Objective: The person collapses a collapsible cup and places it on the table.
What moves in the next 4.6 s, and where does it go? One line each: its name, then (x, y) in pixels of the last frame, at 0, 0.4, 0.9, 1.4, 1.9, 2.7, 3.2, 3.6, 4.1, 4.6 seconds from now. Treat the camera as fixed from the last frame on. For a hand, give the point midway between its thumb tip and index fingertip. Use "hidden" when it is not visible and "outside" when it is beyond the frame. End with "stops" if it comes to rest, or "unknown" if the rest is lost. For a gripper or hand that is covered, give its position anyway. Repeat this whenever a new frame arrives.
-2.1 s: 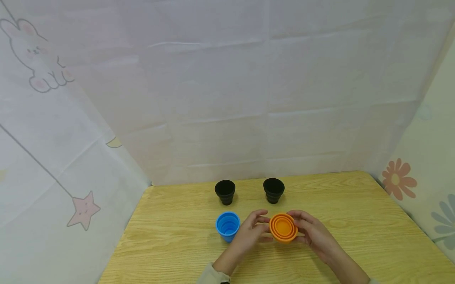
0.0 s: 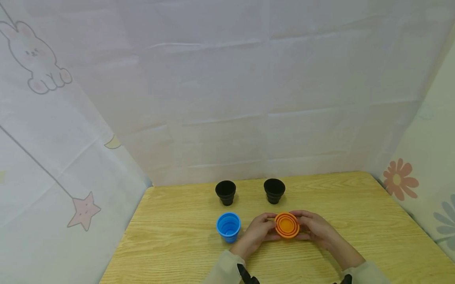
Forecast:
left hand: (273, 220) (275, 222) (275, 224) (274, 224) (272, 217) (234, 227) (219, 232) stops
right hand: (286, 217) (288, 218) (287, 219) (289, 218) (285, 209) (260, 214) (246, 218) (235, 225) (228, 230) (228, 231)

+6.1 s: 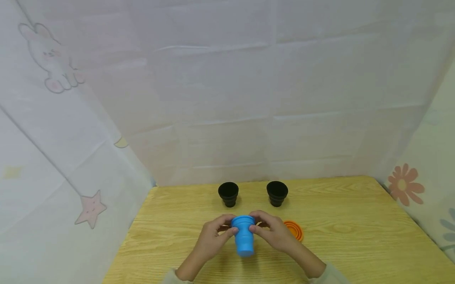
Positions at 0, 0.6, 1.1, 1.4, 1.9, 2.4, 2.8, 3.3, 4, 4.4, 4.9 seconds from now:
blue collapsible cup: (244, 235) (253, 239) (255, 240) (254, 239) (253, 238) (256, 240) (254, 238) (255, 240) (258, 238) (259, 239) (260, 242)
left hand: (232, 223) (240, 227) (242, 227) (243, 229) (243, 229) (243, 232) (242, 230) (243, 232) (249, 232) stops
right hand: (243, 222) (249, 227) (250, 229) (251, 229) (252, 230) (256, 230) (255, 229) (255, 229) (257, 228) (258, 230) (257, 236)

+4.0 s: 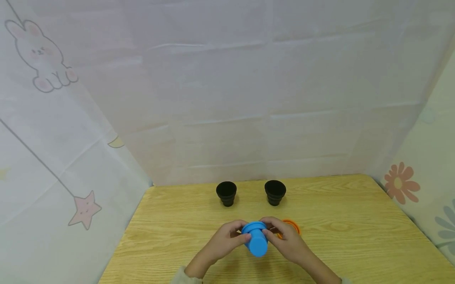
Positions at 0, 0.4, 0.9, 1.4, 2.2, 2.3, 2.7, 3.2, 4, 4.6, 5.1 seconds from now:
blue collapsible cup: (256, 238) (257, 239) (258, 242) (259, 241) (258, 235) (258, 234) (258, 235) (259, 234) (259, 232) (256, 223) (257, 226)
left hand: (247, 231) (247, 232) (249, 234) (251, 234) (251, 231) (251, 230) (251, 228) (251, 226) (251, 226) (244, 220) (249, 225)
right hand: (254, 227) (255, 230) (254, 236) (255, 235) (254, 227) (254, 227) (253, 231) (254, 227) (254, 224) (257, 218) (255, 220)

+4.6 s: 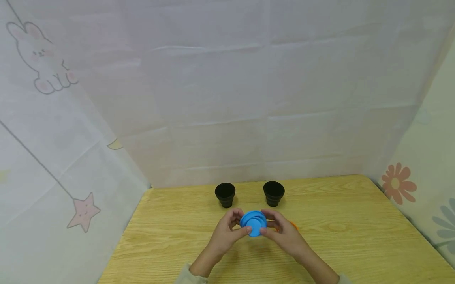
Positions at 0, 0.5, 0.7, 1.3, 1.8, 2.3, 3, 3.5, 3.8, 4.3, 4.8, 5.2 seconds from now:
blue collapsible cup: (254, 224) (255, 227) (254, 226) (256, 223) (257, 224) (258, 224) (259, 231) (260, 236) (260, 236) (260, 237) (260, 233) (259, 231)

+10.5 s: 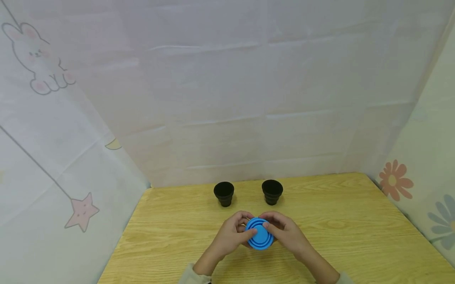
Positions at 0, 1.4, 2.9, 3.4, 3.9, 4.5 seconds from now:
blue collapsible cup: (259, 234) (258, 233) (257, 230) (255, 230) (252, 230) (247, 231)
left hand: (251, 224) (248, 226) (241, 225) (238, 221) (239, 224) (234, 226)
right hand: (256, 220) (254, 221) (256, 219) (254, 218) (252, 218) (246, 219)

